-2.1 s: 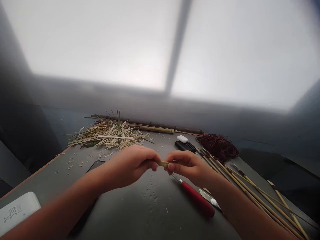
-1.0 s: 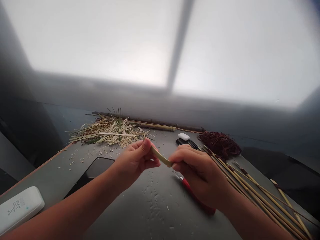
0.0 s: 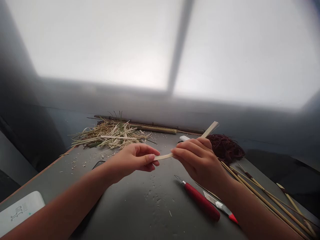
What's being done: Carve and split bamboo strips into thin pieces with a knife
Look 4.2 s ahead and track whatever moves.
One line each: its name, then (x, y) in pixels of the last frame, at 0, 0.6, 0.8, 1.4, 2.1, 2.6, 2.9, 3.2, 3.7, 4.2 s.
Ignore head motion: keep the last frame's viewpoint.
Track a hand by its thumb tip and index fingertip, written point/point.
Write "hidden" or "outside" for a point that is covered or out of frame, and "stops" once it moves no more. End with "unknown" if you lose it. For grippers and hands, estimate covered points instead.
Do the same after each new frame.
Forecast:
flat pale bamboo strip: (169, 155) (200, 156) (202, 156) (170, 178) (172, 191) (176, 201) (175, 186) (213, 151) (210, 148) (206, 148)
left hand: (159, 154)/(160, 156) (161, 164)/(162, 167) (160, 164)/(163, 168) (165, 172)/(168, 182) (164, 180)/(167, 192) (175, 186)/(169, 199) (170, 174)/(165, 184) (163, 153)/(163, 159) (175, 174)/(169, 175) (175, 174)/(171, 174)
right hand: (179, 154)/(172, 156) (170, 159)/(166, 164) (171, 159)/(168, 164) (172, 172)/(176, 184) (174, 183)/(176, 194) (178, 199)/(183, 213) (177, 177)/(179, 186) (175, 162)/(166, 167) (170, 169)/(166, 170) (171, 168)/(167, 169)

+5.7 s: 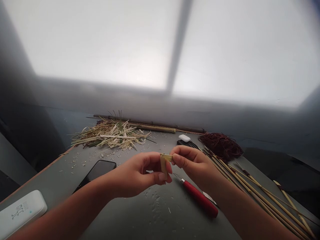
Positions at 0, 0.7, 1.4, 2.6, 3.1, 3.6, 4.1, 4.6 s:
flat pale bamboo strip: (166, 158) (166, 151) (215, 192) (167, 159) (161, 163) (163, 157) (165, 167) (164, 151)
left hand: (171, 178)/(171, 176) (171, 168)/(165, 167) (115, 131)/(116, 132) (159, 159)/(164, 158) (156, 162)/(154, 170) (158, 161)/(161, 170) (154, 161)/(162, 168) (164, 154)/(162, 157)
right hand: (172, 155)/(172, 163) (169, 154)/(163, 155) (207, 180)/(207, 185) (172, 161)/(176, 166) (166, 165)/(166, 173) (168, 161)/(166, 172) (168, 161)/(164, 168) (168, 151)/(164, 155)

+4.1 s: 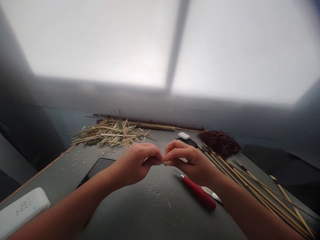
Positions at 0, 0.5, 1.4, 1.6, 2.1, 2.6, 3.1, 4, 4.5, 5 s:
flat pale bamboo strip: (165, 163) (164, 148) (152, 170) (138, 159) (147, 160) (153, 159) (159, 158) (160, 158) (161, 157) (163, 155)
left hand: (154, 158)/(161, 164) (164, 151)/(162, 153) (155, 149)/(154, 148) (142, 139)/(142, 138) (167, 155)/(165, 163) unknown
right hand: (168, 158)/(164, 164) (167, 148)/(164, 151) (167, 169)/(170, 175) (167, 186)/(168, 187) (164, 151)/(165, 154) (162, 153)/(162, 154) (166, 152)/(166, 157) (164, 157)/(162, 162) (166, 158)/(166, 166) (169, 154)/(164, 159)

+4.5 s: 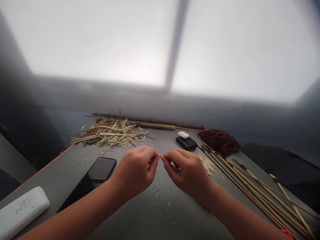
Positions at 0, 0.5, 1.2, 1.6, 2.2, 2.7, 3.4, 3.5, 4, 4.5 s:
flat pale bamboo strip: (160, 156) (162, 153) (162, 153) (163, 154) (163, 156) (149, 144) (159, 152) (159, 151) (159, 154) (161, 155)
left hand: (154, 157)/(155, 163) (156, 156)/(160, 160) (157, 155)/(160, 160) (157, 155)/(161, 160) (148, 155)/(156, 164) (149, 148)/(152, 141) (156, 153)/(160, 155) (156, 153)/(160, 154) (156, 156)/(157, 160) (157, 157)/(158, 162)
right hand: (166, 157)/(165, 165) (168, 152)/(163, 158) (168, 152)/(165, 157) (170, 151)/(166, 156) (168, 153)/(163, 162) (174, 153)/(169, 153) (164, 152)/(162, 154) (164, 153)/(160, 154) (163, 155)/(160, 158) (165, 155)/(163, 160)

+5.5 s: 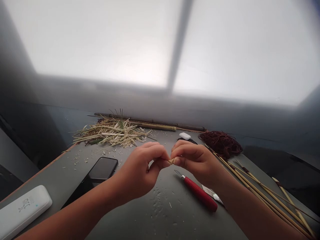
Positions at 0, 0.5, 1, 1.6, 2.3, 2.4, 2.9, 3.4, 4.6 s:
flat pale bamboo strip: (171, 161) (168, 155) (166, 151) (167, 151) (166, 162) (165, 162) (165, 161) (164, 155) (165, 150)
left hand: (160, 158)/(163, 168) (167, 155)/(165, 167) (166, 150)/(164, 157) (167, 155)/(167, 160) (168, 165)/(160, 167) (165, 163)/(159, 168) (156, 157)/(159, 166) (158, 149)/(166, 148) (171, 150)/(167, 155)
right hand: (171, 157)/(171, 165) (172, 152)/(170, 160) (169, 150)/(166, 150) (178, 155)/(167, 149) (176, 159)/(167, 166) (177, 159)/(167, 167) (174, 157)/(166, 164) (166, 156)/(165, 160) (169, 156)/(168, 161)

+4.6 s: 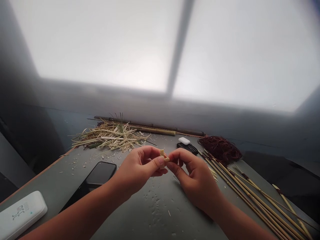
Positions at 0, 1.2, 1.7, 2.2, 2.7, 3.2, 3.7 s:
flat pale bamboo strip: (164, 156) (159, 170) (158, 166) (158, 167) (159, 163) (164, 165) (152, 153)
left hand: (170, 157)/(166, 161) (165, 157)/(157, 166) (165, 163)/(157, 165) (160, 158)/(153, 163) (161, 157)/(155, 165) (164, 161)/(161, 170) (151, 152)/(147, 160)
right hand: (168, 162)/(167, 167) (163, 170)/(158, 169) (167, 172)/(157, 177) (168, 169)/(162, 171) (166, 167)/(160, 171) (168, 163)/(164, 167) (175, 149)/(173, 153)

